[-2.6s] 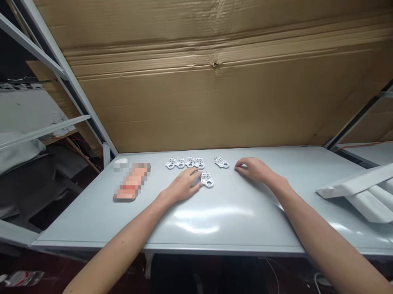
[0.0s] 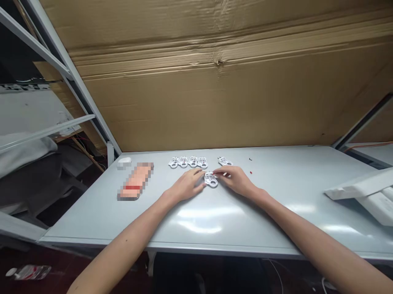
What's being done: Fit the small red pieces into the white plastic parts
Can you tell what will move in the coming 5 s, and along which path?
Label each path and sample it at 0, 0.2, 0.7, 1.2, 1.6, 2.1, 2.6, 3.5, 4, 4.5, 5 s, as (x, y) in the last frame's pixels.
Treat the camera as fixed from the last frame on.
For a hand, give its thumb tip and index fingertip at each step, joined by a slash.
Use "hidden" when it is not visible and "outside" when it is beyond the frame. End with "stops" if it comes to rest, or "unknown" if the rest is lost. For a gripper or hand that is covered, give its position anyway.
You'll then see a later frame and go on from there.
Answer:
white plastic part: (211, 180) (211, 180) (211, 180) (211, 180) (213, 180) (216, 167) (214, 165) stops
white plastic part: (225, 162) (225, 162) (225, 162) (225, 162) (225, 162) (225, 162) (225, 162) (225, 162) (223, 160) (229, 168) (213, 180)
left hand: (206, 184)/(209, 174) (207, 185)/(209, 174) (210, 188)/(210, 175) (209, 185)/(209, 174) (192, 172)/(187, 164) (193, 176)/(187, 165) (201, 177)/(197, 166) (199, 179)/(197, 167) (199, 179)/(196, 167) (199, 179)/(195, 167) (198, 177)/(199, 170)
right hand: (217, 174)/(212, 176) (218, 176)/(211, 178) (219, 178)/(214, 183) (218, 179)/(212, 182) (214, 187)/(209, 179) (217, 174)/(212, 172) (214, 178)/(209, 174) (213, 178)/(208, 168) (222, 168)/(216, 157) (231, 170)/(222, 163) (221, 171)/(217, 165)

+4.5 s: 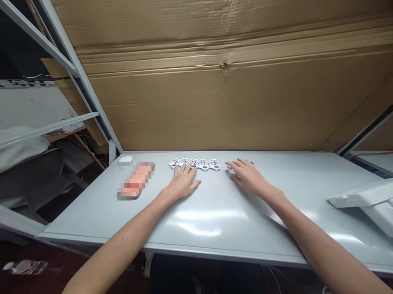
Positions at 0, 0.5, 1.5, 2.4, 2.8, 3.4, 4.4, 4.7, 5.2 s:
white plastic part: (231, 171) (214, 182) (215, 181) (209, 179) (210, 179) stops
left hand: (199, 180)/(196, 169) (199, 179)/(201, 171) (213, 193)/(219, 187) (206, 185)/(207, 175) (206, 185)/(207, 177) (207, 185)/(210, 177) (206, 186)/(209, 182) stops
right hand: (233, 173)/(224, 166) (223, 173)/(218, 167) (222, 169)/(221, 171) (221, 169)/(219, 170) (217, 173)/(216, 176) (218, 178)/(214, 181) (218, 178)/(213, 178) stops

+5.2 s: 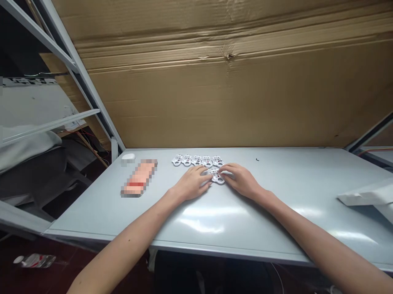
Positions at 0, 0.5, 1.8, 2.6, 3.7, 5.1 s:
white plastic part: (217, 176) (218, 178) (229, 161) (228, 160) (229, 160) (232, 162)
left hand: (210, 183)/(213, 180) (204, 175)/(205, 170) (193, 169)/(186, 159) (195, 169)/(190, 160) (202, 174)/(199, 163) (196, 168)/(195, 160)
right hand: (223, 175)/(217, 174) (219, 185)/(212, 173) (223, 175)/(222, 163) (223, 175)/(221, 164) (214, 181)/(211, 166) (218, 182)/(214, 169)

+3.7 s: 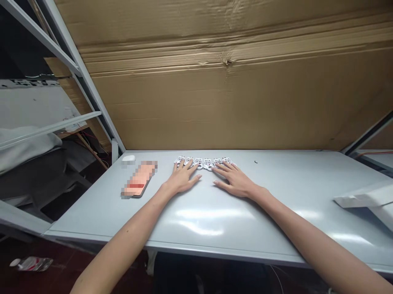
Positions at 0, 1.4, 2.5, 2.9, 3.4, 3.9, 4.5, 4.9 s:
left hand: (202, 176)/(199, 165) (196, 170)/(195, 162) (202, 178)/(201, 168) (203, 178)/(200, 168) (202, 178)/(198, 166) (202, 179)/(198, 166) (178, 162)/(171, 153) (175, 163)/(168, 160)

